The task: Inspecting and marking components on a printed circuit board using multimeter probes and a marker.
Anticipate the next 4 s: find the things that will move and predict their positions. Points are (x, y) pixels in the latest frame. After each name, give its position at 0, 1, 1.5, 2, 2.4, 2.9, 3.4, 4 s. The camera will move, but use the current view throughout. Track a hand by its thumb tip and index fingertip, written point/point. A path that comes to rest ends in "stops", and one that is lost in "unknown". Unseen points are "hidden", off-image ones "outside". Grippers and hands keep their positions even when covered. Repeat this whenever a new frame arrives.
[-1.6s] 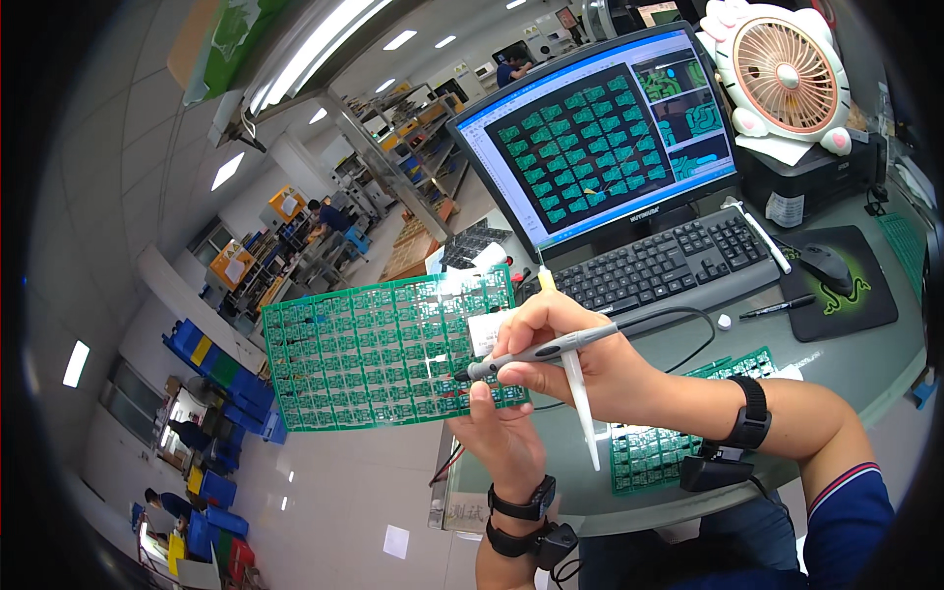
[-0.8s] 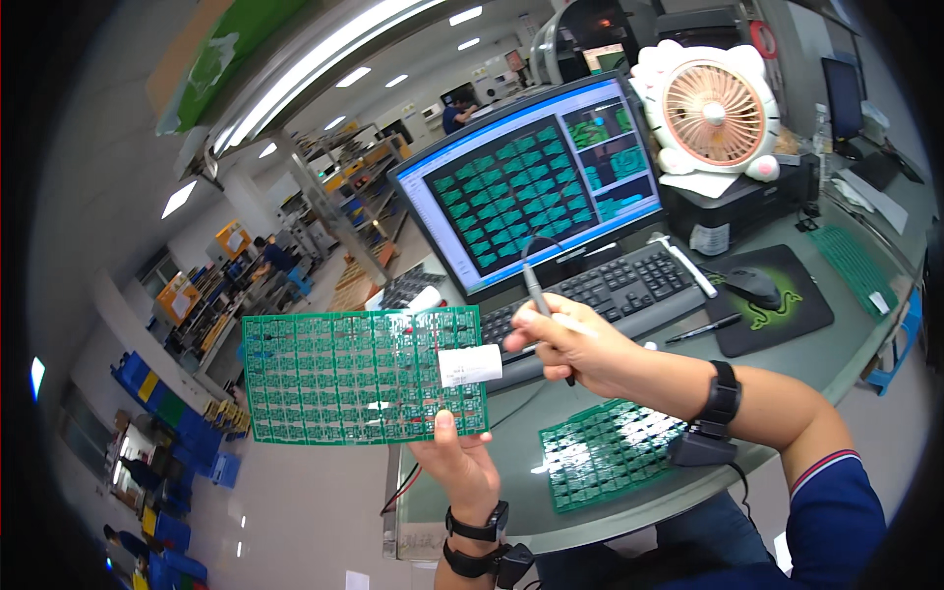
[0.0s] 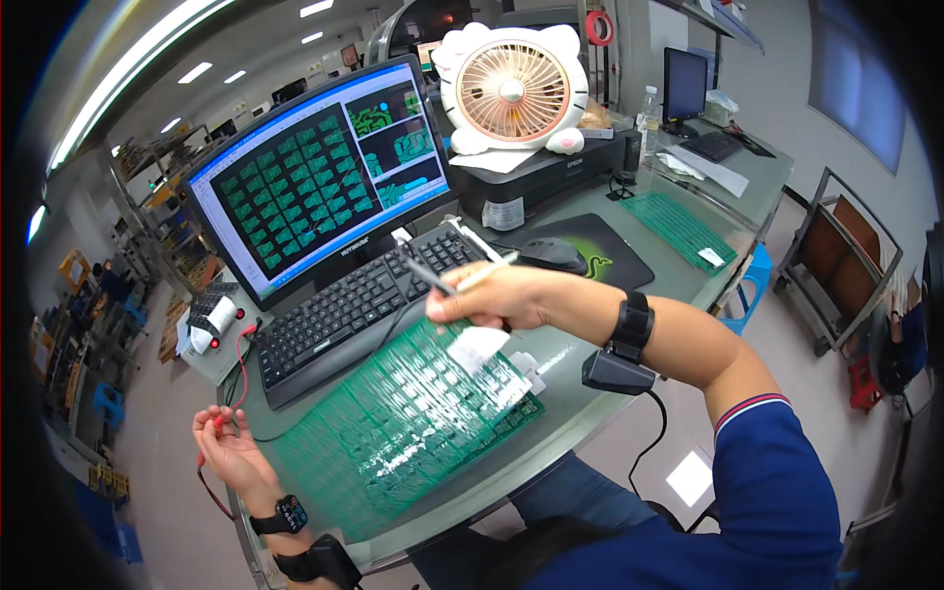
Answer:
green circuit board panel with white label: (395, 425) (433, 451) (433, 451) (423, 460) (392, 345) (367, 334) (278, 308) (327, 380)
green circuit board panel with white label: (445, 439) (445, 439) (445, 439) (445, 439) (445, 439) (445, 439) (441, 429) (495, 181)
red multimeter probe: (217, 426) (241, 425) (334, 396) (249, 406) (259, 407) (286, 406) (241, 415) (221, 444)
gray multimeter probe: (435, 280) (445, 277) (344, 349) (230, 384) (243, 380) (268, 368) (214, 387) (210, 421)
white craft knife with yellow collar: (479, 276) (478, 292) (388, 370) (470, 436) (468, 361) (429, 355) (478, 417) (579, 209)
left hand: (207, 422)/(207, 410) (231, 401)/(231, 381) (351, 377)/(378, 370) (233, 375)/(246, 378) (249, 372)/(262, 379) (287, 369)/(302, 369) (230, 378)/(234, 387) (232, 427)/(240, 429)
right hand: (429, 312)/(439, 315) (438, 289)/(450, 297) (339, 375)/(352, 358) (497, 470)/(426, 434) (442, 350)/(423, 339) (400, 350)/(378, 332) (503, 457)/(432, 410) (546, 242)/(530, 171)

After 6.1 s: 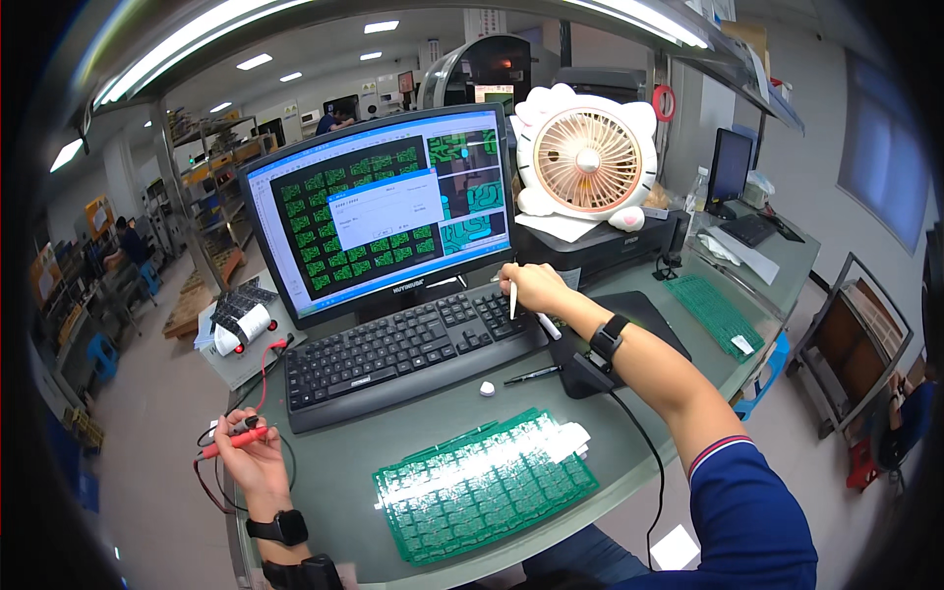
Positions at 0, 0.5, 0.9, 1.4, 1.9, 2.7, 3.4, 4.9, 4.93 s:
green circuit board panel with white label: (487, 488) (487, 488) (487, 488) (487, 488) (473, 489) (466, 337) (462, 472) (478, 483) (478, 483)
red multimeter probe: (236, 441) (242, 439) (244, 436) (346, 411) (357, 415) (285, 425) (367, 457) (360, 443) (358, 439)
gray multimeter probe: (236, 425) (236, 427) (239, 424) (332, 396) (342, 399) (275, 413) (365, 435) (507, 423) (509, 420)
white craft knife with yellow collar: (513, 295) (510, 313) (551, 311) (569, 322) (535, 506) (597, 371) (551, 368) (555, 399) (557, 396)
left hand: (220, 416)/(238, 415) (224, 416)/(241, 413) (231, 409)/(246, 402) (353, 386)/(386, 389) (366, 394)/(390, 389) (275, 398)/(315, 397) (384, 447)/(424, 470) (388, 430)/(388, 437) (391, 429)/(385, 426)
right hand: (503, 282)/(505, 281) (494, 299)/(497, 298) (532, 306)/(531, 306) (543, 307)/(540, 305) (542, 527)/(486, 488) (539, 357)/(519, 336) (509, 372)/(481, 371) (493, 406)/(499, 414) (496, 407)/(503, 411)

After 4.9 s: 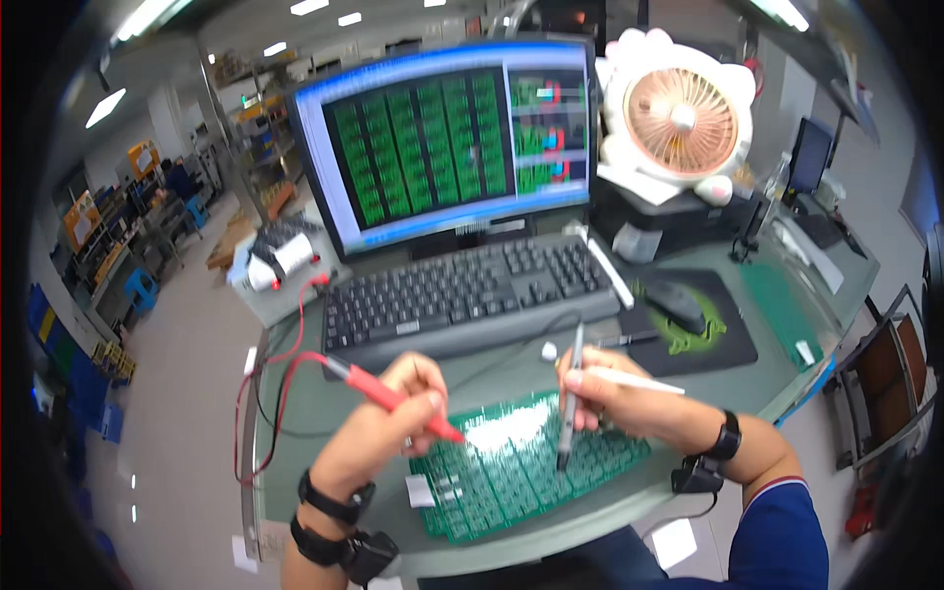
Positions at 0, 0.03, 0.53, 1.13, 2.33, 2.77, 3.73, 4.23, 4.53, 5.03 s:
red multimeter probe: (401, 404) (400, 400) (387, 432) (426, 461) (445, 466) (449, 465) (447, 470) (449, 463) (450, 465) (451, 472)
gray multimeter probe: (571, 398) (573, 395) (570, 413) (584, 408) (570, 439) (570, 439) (584, 426) stops
white craft knife with yellow collar: (627, 379) (630, 376) (617, 405) (621, 407) (610, 451) (617, 447) (604, 435) (603, 434) (602, 435) (598, 443)
left hand: (436, 392)/(435, 399) (439, 392)/(432, 386) (426, 431)/(407, 416) (469, 470)/(452, 446) (485, 471)/(465, 451) (486, 469)/(465, 450) (489, 470)/(464, 451) (492, 466)/(461, 445) (493, 468)/(464, 445) (495, 473)/(470, 448)
right hand: (560, 378)/(562, 386) (562, 379)/(567, 383) (561, 423)/(564, 418) (561, 411)/(576, 412) (548, 453)/(551, 458) (547, 450)/(554, 469) (550, 457)/(566, 440) (550, 451)/(565, 440) (550, 453)/(565, 440) (544, 461)/(564, 443)

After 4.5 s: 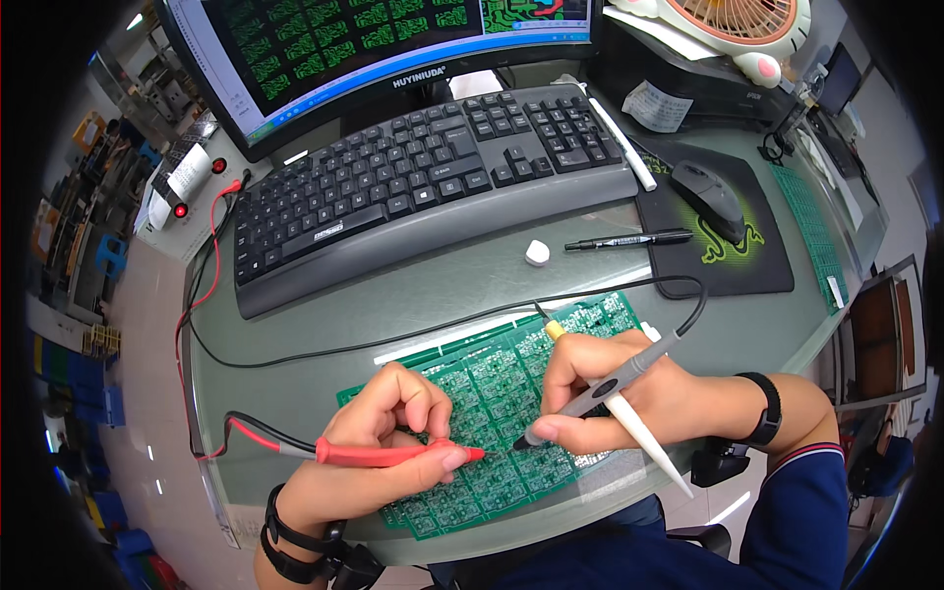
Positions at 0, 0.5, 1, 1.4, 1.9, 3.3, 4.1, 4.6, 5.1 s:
green circuit board panel with white label: (499, 417) (499, 417) (499, 417) (499, 417) (499, 417) (499, 417) (829, 213) (832, 242) (832, 242)
red multimeter probe: (395, 456) (399, 465) (400, 466) (394, 452) (398, 453) (390, 456) (247, 333) (243, 336) (273, 356)
gray multimeter probe: (597, 391) (596, 397) (596, 396) (596, 395) (597, 387) (360, 367) (206, 328) (207, 331) (224, 330)
white craft knife with yellow collar: (622, 409) (615, 419) (615, 418) (615, 417) (617, 415) (589, 446) (881, 270) (851, 266) (827, 239)
left hand: (458, 453)/(412, 420) (462, 457)/(421, 425) (465, 457)/(421, 422) (461, 452)/(419, 417) (462, 452)/(417, 413) (459, 459)/(459, 429) (229, 287)/(249, 306) (230, 289)/(248, 309) (259, 304)/(289, 332)

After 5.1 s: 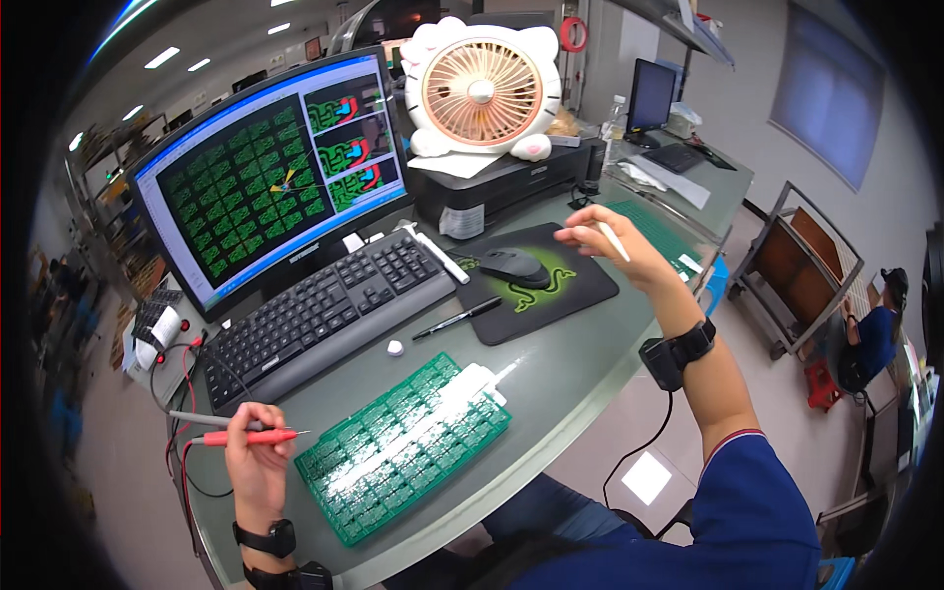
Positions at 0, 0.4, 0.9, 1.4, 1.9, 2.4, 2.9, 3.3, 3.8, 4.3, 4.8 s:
red multimeter probe: (251, 437) (280, 450) (296, 454) stops
gray multimeter probe: (218, 420) (255, 428) (271, 430) (269, 425) (273, 423) (274, 426) (277, 424) (277, 423) (278, 422) (269, 429) (270, 427)
white craft knife with yellow collar: (612, 242) (468, 248) (472, 239) (448, 242) (418, 261) (401, 269) (416, 278) (430, 262) (444, 224) (439, 226) (441, 235)
left hand: (238, 404)/(258, 420) (282, 423)/(304, 435) (313, 432)/(325, 439) (316, 432)/(327, 443) (320, 433)/(329, 442) (321, 433)/(332, 442) (325, 431)/(335, 440) (326, 431)/(335, 439) (326, 431)/(337, 440) (316, 436)/(325, 444) (318, 434)/(326, 442)
right hand: (577, 227)/(575, 223) (421, 240)/(414, 239) (428, 230)/(424, 249) (411, 235)/(411, 239) (395, 249)/(399, 251) (380, 262)/(386, 260) (388, 269)/(394, 268) (406, 249)/(412, 248) (419, 215)/(422, 210) (417, 211)/(416, 211) (408, 222)/(415, 237)

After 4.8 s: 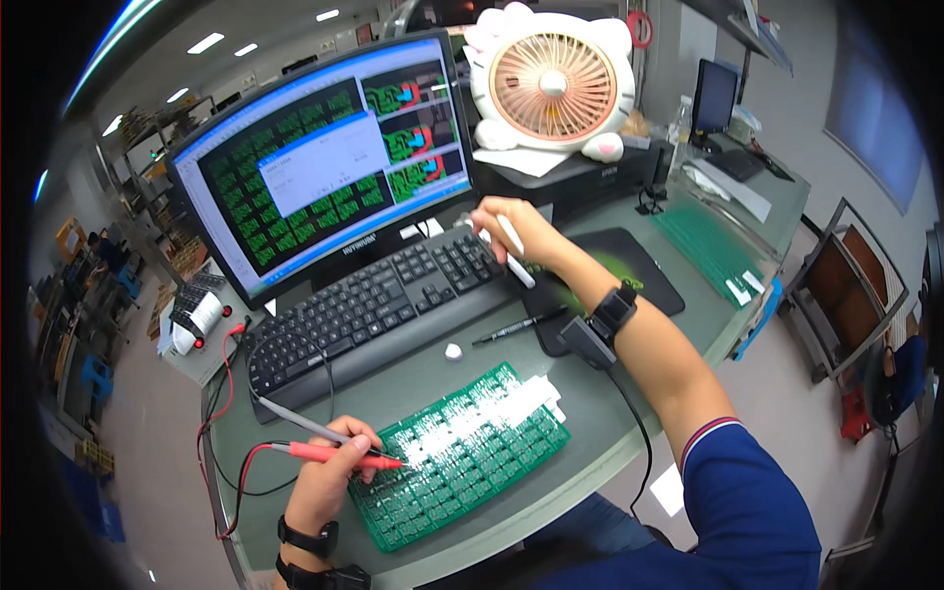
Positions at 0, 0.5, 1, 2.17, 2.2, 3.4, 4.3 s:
red multimeter probe: (344, 456) (351, 455) (352, 455) (340, 442) (336, 439) (294, 414) (373, 481)
gray multimeter probe: (314, 426) (321, 425) (323, 425) (309, 414) (305, 412) (268, 391) (358, 450)
white craft knife with yellow collar: (509, 233) (491, 265) (478, 240) (536, 270) (539, 277) (531, 319) (490, 434)
black marker pen: (518, 326) (518, 326) (518, 326) (518, 326) (518, 326) (500, 331) (457, 383)
left hand: (366, 437)/(373, 444) (372, 438)/(380, 444) (375, 439)/(383, 443) (360, 424)/(375, 435) (352, 419)/(368, 431) (294, 381)/(314, 385) (415, 479)/(450, 499)
right hand: (475, 217)/(481, 233) (466, 251)/(473, 250) (464, 226)/(471, 226) (504, 258)/(502, 255) (504, 264)/(500, 261) (510, 321)/(506, 302) (419, 439)/(431, 420)

